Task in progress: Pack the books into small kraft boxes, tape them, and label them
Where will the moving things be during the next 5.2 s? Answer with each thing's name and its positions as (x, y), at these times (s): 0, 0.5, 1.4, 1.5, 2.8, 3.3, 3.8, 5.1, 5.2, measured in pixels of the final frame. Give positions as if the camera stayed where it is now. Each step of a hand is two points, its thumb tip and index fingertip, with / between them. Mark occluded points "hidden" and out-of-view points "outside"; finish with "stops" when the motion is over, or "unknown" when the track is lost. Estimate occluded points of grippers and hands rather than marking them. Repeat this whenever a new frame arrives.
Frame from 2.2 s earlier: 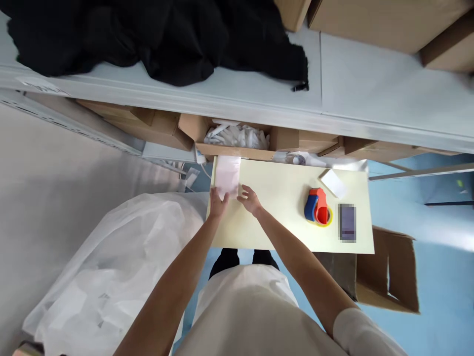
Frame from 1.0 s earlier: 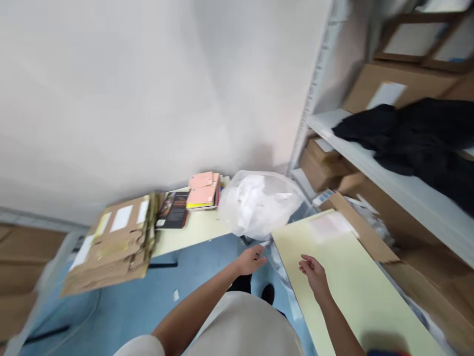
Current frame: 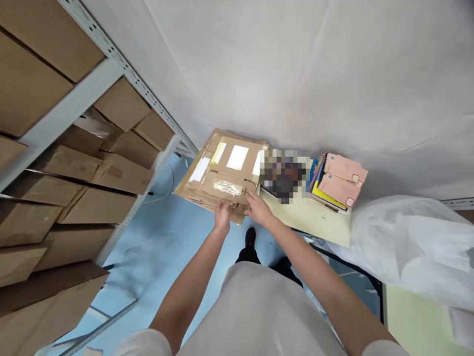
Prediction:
small kraft box with white labels: (233, 170) (232, 168) (247, 192) (257, 197) outside outside outside outside outside
left hand: (229, 202)/(228, 201) (224, 197)/(222, 200) (217, 183)/(212, 179) (230, 184)/(224, 180) outside outside outside outside outside
right hand: (246, 213)/(244, 196) (239, 203)/(234, 189) (298, 207)/(314, 190) (316, 217)/(333, 202) outside outside unknown

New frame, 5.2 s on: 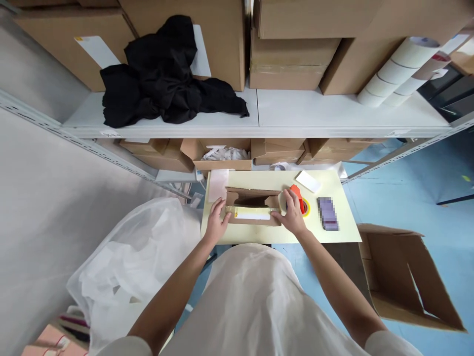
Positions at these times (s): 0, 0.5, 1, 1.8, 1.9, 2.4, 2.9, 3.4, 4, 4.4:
small kraft box with white labels: (253, 208) (251, 207) (259, 211) (259, 214) (260, 213) (259, 212) (262, 217) (260, 219) stops
orange and blue tape dispenser: (298, 200) (298, 200) (298, 200) (298, 200) (298, 200) (298, 200) (297, 199) (276, 205) stops
left hand: (229, 213)/(227, 200) (229, 212)/(227, 200) (235, 216)/(234, 199) (240, 215)/(240, 203) (241, 217)/(241, 205) (259, 225)/(259, 208) (260, 229)/(259, 212) (262, 230)/(261, 214) (254, 203)/(256, 205) (254, 200)/(257, 204)
right hand: (272, 212)/(282, 191) (274, 212)/(269, 205) (280, 213)/(277, 204) (281, 213)/(277, 205) (282, 215)/(278, 207) (292, 208)/(289, 204) (290, 203)/(292, 204) (286, 196)/(293, 207) (279, 203)/(289, 212) (280, 202)/(288, 212)

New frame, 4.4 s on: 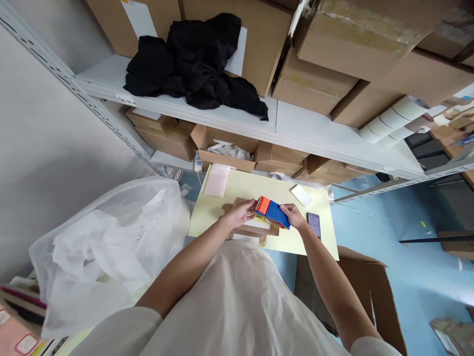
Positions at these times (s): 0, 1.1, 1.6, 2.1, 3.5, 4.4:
small kraft box with white labels: (253, 222) (253, 222) (253, 222) (254, 220) (270, 217) (268, 218)
orange and blue tape dispenser: (272, 212) (270, 212) (271, 212) (269, 214) (292, 225) (305, 226)
left hand: (257, 198)/(258, 204) (247, 204)/(245, 207) (221, 204)/(220, 206) (232, 212)/(230, 208) (253, 232)/(259, 206) (279, 236)/(281, 224)
right hand: (280, 206)/(285, 217) (275, 206)/(284, 216) (274, 204)/(287, 214) (271, 206)/(281, 217) (296, 220)/(300, 228) (286, 219)/(286, 219)

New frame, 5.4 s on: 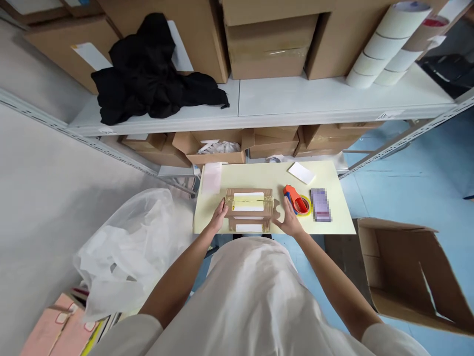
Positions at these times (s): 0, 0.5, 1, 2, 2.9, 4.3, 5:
pink plastic-wrapped packet: (213, 177) (213, 177) (213, 177) (213, 177) (213, 177) (205, 183) (253, 183)
small kraft box with white labels: (249, 207) (243, 206) (238, 200) (244, 199) (247, 192) (248, 190) (257, 192)
left hand: (226, 205)/(224, 197) (229, 214)/(230, 202) (223, 201)/(227, 195) (224, 196)/(224, 196) (233, 217)/(229, 184) (195, 197)/(194, 193) (235, 188)/(237, 183)
right hand: (278, 216)/(287, 196) (267, 213)/(271, 203) (270, 202)/(272, 196) (280, 199)/(288, 191) (269, 220)/(267, 183) (270, 212)/(268, 182) (269, 216)/(271, 179)

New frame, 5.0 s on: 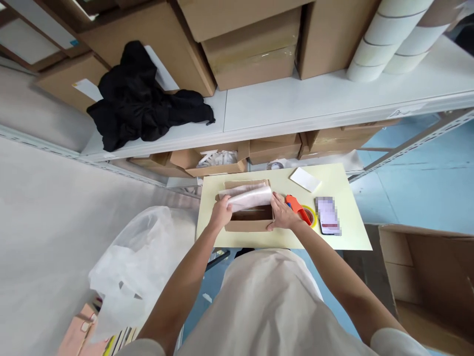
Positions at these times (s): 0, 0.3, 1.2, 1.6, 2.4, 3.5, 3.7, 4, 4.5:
pink plastic-wrapped packet: (248, 198) (252, 208) (245, 210) (245, 210) hidden hidden hidden hidden hidden
small kraft box with white labels: (248, 212) (248, 211) (248, 210) (246, 208) (247, 206) (249, 212) (248, 215) (246, 220) (233, 227)
orange and blue tape dispenser: (299, 210) (299, 210) (299, 210) (299, 210) (299, 210) (292, 209) (289, 195) (248, 211) (254, 214)
left hand: (230, 204)/(233, 199) (234, 210)/(236, 203) (227, 244)/(227, 206) (225, 226)/(229, 209) (227, 215)/(232, 207) (240, 226)/(239, 207) (240, 230)/(239, 211) (238, 235)/(238, 216) (228, 212)/(234, 213)
right hand: (267, 232)/(268, 192) (268, 232)/(271, 192) (283, 227)/(271, 205) (268, 231)/(268, 208) (266, 207)/(270, 184) (294, 212)/(296, 209) (292, 200)/(292, 206) (246, 203)/(261, 211) (250, 206)/(265, 214)

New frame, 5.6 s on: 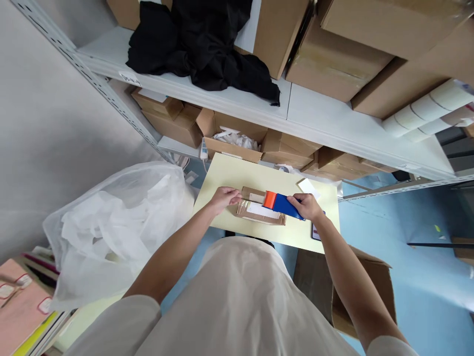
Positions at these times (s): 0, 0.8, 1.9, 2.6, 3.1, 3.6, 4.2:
orange and blue tape dispenser: (282, 205) (272, 203) (305, 212) (307, 215) (306, 207) (301, 211) (300, 211)
right hand: (285, 196)/(295, 208) (276, 197)/(281, 206) (302, 207)/(305, 216) (295, 210)/(295, 213) (307, 208)/(308, 212) (287, 224)/(293, 208) (279, 200)/(276, 201)

